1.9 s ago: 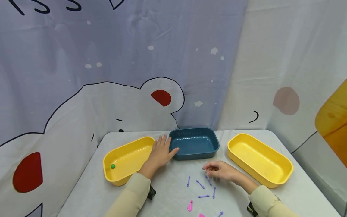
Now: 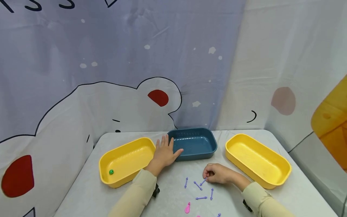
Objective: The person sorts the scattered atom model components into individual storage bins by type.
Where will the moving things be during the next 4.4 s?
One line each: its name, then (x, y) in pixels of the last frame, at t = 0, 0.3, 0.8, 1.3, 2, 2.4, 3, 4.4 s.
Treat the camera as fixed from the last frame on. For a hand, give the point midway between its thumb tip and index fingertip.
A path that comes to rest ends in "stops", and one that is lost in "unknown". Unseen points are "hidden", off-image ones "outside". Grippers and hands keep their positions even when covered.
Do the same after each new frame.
purple bond stick: (203, 183) (204, 180) (203, 172) (200, 152) (197, 138) (196, 136) (190, 146) hidden
right hand: (204, 178) (206, 177) (204, 169) (202, 151) (198, 138) (197, 136) (197, 135) (201, 164)

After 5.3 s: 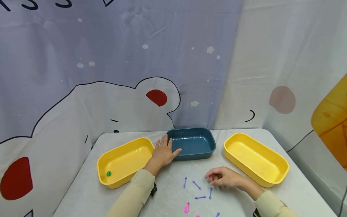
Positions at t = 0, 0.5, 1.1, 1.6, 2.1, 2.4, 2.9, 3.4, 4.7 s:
purple bond stick: (210, 193) (210, 193) (212, 193) (211, 189) (206, 177) (204, 173) (203, 160) (201, 146) (198, 136)
right hand: (206, 180) (209, 187) (210, 188) (210, 185) (207, 176) (205, 171) (203, 158) (201, 145) (198, 134)

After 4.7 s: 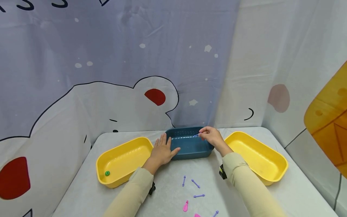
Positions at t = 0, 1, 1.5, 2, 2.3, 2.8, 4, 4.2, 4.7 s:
purple bond stick: (197, 135) (196, 145) stops
purple bond stick: (196, 184) (196, 184) (196, 184) (196, 184) (196, 184) (196, 184) (195, 182) (195, 181) (194, 174)
right hand: (197, 133) (196, 148) (200, 163) (199, 172) (197, 177) (196, 183) (196, 182) (196, 180) (196, 173)

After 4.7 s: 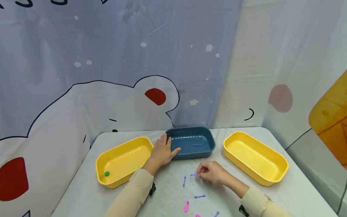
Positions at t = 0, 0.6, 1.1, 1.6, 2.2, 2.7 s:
purple bond stick: (195, 175) (195, 161) (193, 149) (194, 139) (195, 133) hidden
right hand: (196, 174) (195, 161) (195, 149) (195, 140) (196, 134) unknown

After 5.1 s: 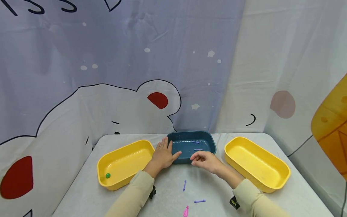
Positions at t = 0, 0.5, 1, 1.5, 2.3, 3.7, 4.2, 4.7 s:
purple bond stick: (184, 186) (184, 186) (184, 186) (184, 186) (185, 185) (187, 159) (188, 145) (188, 138)
right hand: (189, 161) (186, 169) (183, 176) (184, 179) (183, 181) (188, 158) (189, 145) (189, 138)

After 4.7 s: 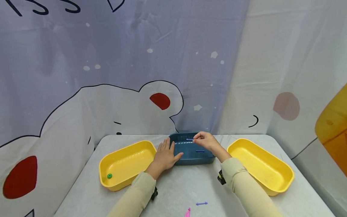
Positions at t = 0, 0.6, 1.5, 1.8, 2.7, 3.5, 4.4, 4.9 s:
purple bond stick: (190, 139) (190, 137) (188, 150) (188, 150) hidden hidden hidden hidden
right hand: (191, 139) (190, 137) (190, 137) (192, 142) (198, 166) (203, 184) (205, 199) (204, 201)

